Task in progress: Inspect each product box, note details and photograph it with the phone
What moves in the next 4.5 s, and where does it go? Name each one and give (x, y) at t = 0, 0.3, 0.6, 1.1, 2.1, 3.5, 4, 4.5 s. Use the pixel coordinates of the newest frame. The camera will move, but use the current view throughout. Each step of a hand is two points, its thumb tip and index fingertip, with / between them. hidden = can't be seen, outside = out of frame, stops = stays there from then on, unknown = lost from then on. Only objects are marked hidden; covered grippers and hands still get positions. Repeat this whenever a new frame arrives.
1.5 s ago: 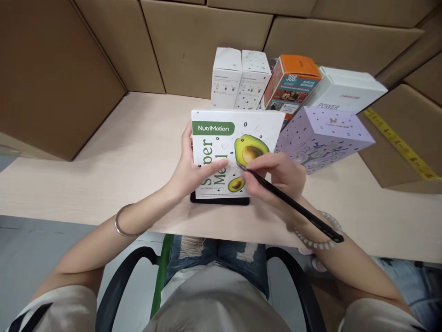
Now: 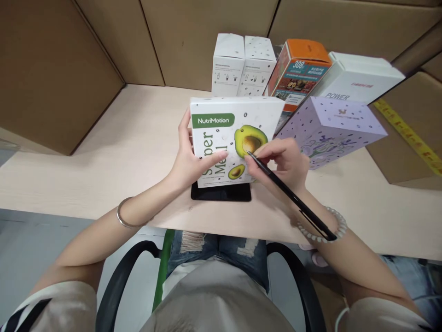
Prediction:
white avocado Super Meal box: (232, 142) (206, 121) (206, 121) (204, 120) (205, 120) hidden hidden (224, 120)
black pen: (289, 194) (239, 182) (234, 166) stops
black smartphone: (221, 192) (221, 192) (221, 192) (221, 192) (216, 195) (248, 151) (245, 154) (226, 194)
left hand: (227, 158)/(196, 113) (203, 132)/(170, 93) (204, 131)/(169, 87) (203, 130)/(169, 88) (200, 132)/(172, 97) unknown
right hand: (246, 156)/(254, 164) (261, 155)/(247, 157) (261, 160)/(249, 159) (261, 167)/(252, 168) (231, 204)/(226, 181) (235, 185)/(277, 138) (236, 185)/(274, 139) (237, 208)/(222, 177)

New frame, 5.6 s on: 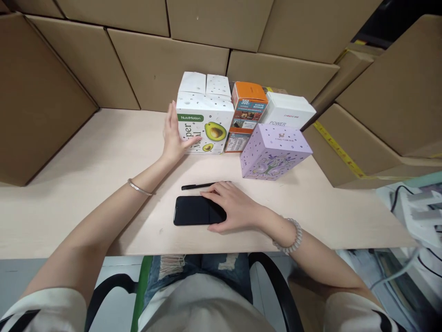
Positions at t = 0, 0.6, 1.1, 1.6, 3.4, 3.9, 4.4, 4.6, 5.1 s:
black pen: (202, 185) (202, 185) (202, 185) (202, 185) hidden hidden hidden hidden (209, 190)
purple Find Tea box: (274, 151) (275, 151) (269, 152) (211, 133) (242, 176) (230, 149) (219, 152) (208, 141) (223, 146)
left hand: (201, 144)/(179, 108) (257, 177)/(242, 139) (253, 182)/(243, 147) (213, 174)/(211, 148) (209, 189)/(210, 155) (208, 192)/(197, 142) (190, 163)/(206, 175) (180, 152)/(206, 165) (201, 177)/(195, 157)
right hand: (207, 227)/(199, 197) (316, 133)/(300, 160) unknown

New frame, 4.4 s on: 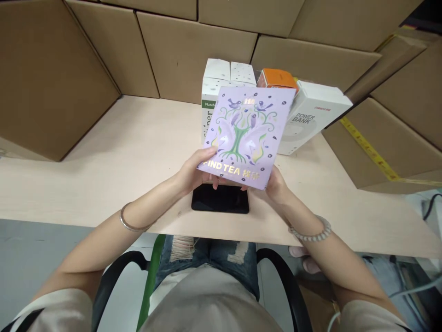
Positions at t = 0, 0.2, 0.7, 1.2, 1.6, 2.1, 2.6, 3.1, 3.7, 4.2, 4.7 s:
black pen: hidden hidden (225, 180) (314, 197) (295, 200) (293, 201) (294, 200) (310, 202) (241, 167) (240, 163) (240, 163)
black smartphone: (220, 198) (220, 198) (220, 198) (220, 198) (220, 198) (220, 198) (220, 198) (220, 198) (220, 198) (220, 198) (230, 174)
purple Find Tea box: (246, 136) (234, 126) (248, 131) (234, 121) (244, 144) (243, 146) (243, 145) (238, 126) (192, 121) (184, 122) (185, 126)
left hand: (218, 144)/(228, 161) (208, 133)/(230, 150) (225, 161)/(216, 143) (221, 155)/(203, 136) (233, 166)/(214, 156) (234, 168)/(215, 157) (234, 168)/(214, 157) (219, 156)/(207, 142) (194, 154)/(176, 140) (185, 148)/(171, 143) (187, 150)/(173, 143)

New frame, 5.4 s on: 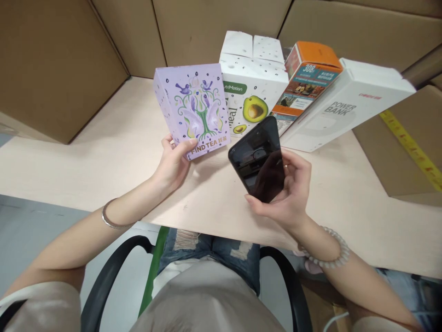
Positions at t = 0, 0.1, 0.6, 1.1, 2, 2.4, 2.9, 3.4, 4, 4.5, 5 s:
black smartphone: (258, 160) (257, 161) (254, 164) (226, 182) (223, 187) (223, 185) (225, 180) (227, 180) (237, 184) stops
purple Find Tea box: (194, 110) (194, 110) (193, 110) (166, 99) (172, 104) (174, 95) (172, 87) stops
white Power Bank box: (340, 110) (340, 110) (340, 110) (340, 110) (340, 110) (340, 110) (340, 110) (340, 110) (334, 111) (330, 109) (254, 140)
left hand: (199, 140)/(178, 134) (198, 140)/(177, 134) (197, 141)/(176, 134) (173, 125)/(152, 123) (185, 110)/(154, 92) (188, 107)/(162, 87) (186, 92)/(160, 75) (243, 103)/(245, 79) (298, 145)/(297, 113) (286, 140)/(290, 118) (235, 143)/(232, 115)
right hand: (241, 193)/(274, 151) (240, 194)/(273, 151) (242, 195)/(268, 152) (232, 199)/(232, 170) (230, 201)/(226, 176) (229, 200)/(226, 174) (229, 195)/(227, 171) (245, 170)/(246, 164) (320, 137)/(334, 117) (316, 153)/(356, 115) (265, 170)/(277, 132)

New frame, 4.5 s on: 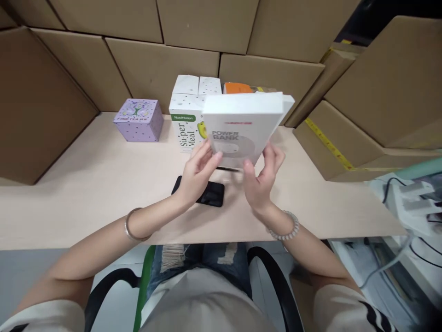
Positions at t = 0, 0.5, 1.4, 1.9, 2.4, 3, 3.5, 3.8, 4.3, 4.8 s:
black pen: (229, 169) (229, 169) (229, 169) (229, 169) (229, 169) (217, 171) (255, 194) (249, 192) (251, 188) (240, 187)
white Power Bank box: (240, 131) (200, 157) (192, 152) (167, 158) (144, 124) (157, 124) (198, 168) (202, 167) (201, 165) (184, 141)
left hand: (222, 154)/(225, 138) (184, 162)/(186, 139) (172, 154)/(198, 158) (172, 147)/(204, 161) (129, 135)/(151, 134) (157, 154)/(147, 135) (194, 164)/(183, 166) (198, 167)/(186, 168) (199, 170)/(189, 167) (176, 155)/(170, 142)
right hand: (249, 159)/(264, 131) (217, 178)/(223, 147) (207, 212)/(205, 167) (211, 193)/(210, 164) (215, 178)/(212, 163) (229, 168)/(228, 167) (222, 176)/(227, 173) (210, 181)/(214, 183) (211, 175)/(214, 179) (227, 166)/(224, 167)

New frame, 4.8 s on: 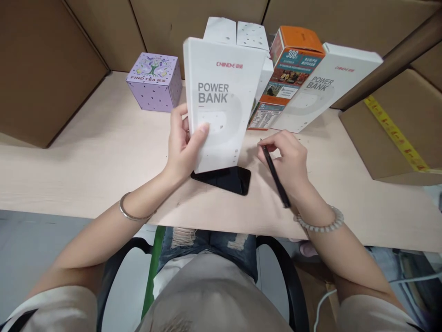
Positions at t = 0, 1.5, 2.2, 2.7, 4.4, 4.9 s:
black pen: (275, 175) (246, 153) stops
black smartphone: (224, 180) (220, 178) (253, 157) (251, 159) (215, 182) (216, 181)
white Power Bank box: (221, 106) (209, 104) (224, 110) (225, 110) (139, 79) (145, 74)
left hand: (209, 126)/(197, 109) (192, 125)/(184, 105) (204, 136)/(195, 108) (204, 136)/(195, 109) (134, 89)/(116, 78) (163, 115)/(135, 81)
right hand: (261, 148)/(256, 150) (228, 194)/(227, 164) (236, 189)/(276, 144) (235, 188)/(276, 146) (225, 196)/(219, 171) (225, 195)/(219, 170)

